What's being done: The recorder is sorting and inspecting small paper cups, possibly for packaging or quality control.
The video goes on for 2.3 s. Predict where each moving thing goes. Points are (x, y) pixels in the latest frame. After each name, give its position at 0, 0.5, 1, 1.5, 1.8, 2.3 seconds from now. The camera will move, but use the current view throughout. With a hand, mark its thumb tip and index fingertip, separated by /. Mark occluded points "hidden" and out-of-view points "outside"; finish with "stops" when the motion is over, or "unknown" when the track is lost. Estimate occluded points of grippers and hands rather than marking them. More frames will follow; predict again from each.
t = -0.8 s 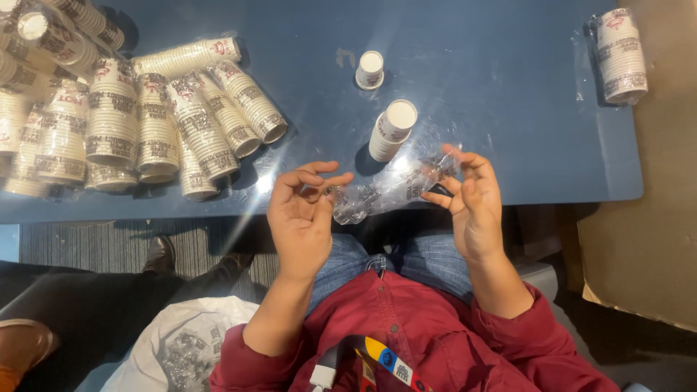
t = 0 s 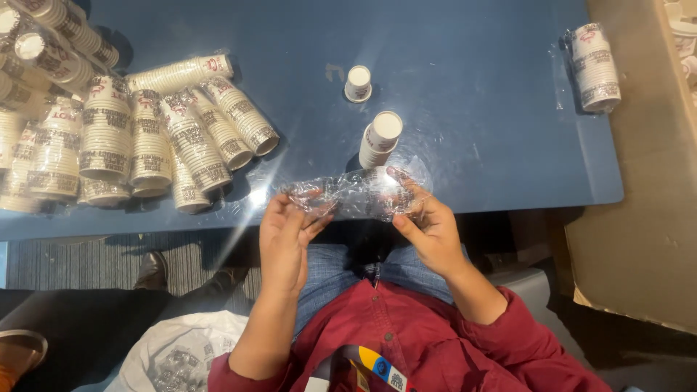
clear plastic sleeve: (351, 196) (361, 195) (371, 188) (354, 193) (339, 198) (326, 201)
left hand: (300, 206)/(297, 193) (296, 207)/(287, 187) (280, 214)/(277, 189) (285, 203)/(276, 187) (272, 201)/(270, 178) (372, 222)/(355, 203)
right hand: (396, 218)/(396, 211) (411, 211)/(419, 215) (419, 196)/(426, 202) (404, 204)/(405, 189) (454, 180)/(443, 171) (363, 178)/(371, 122)

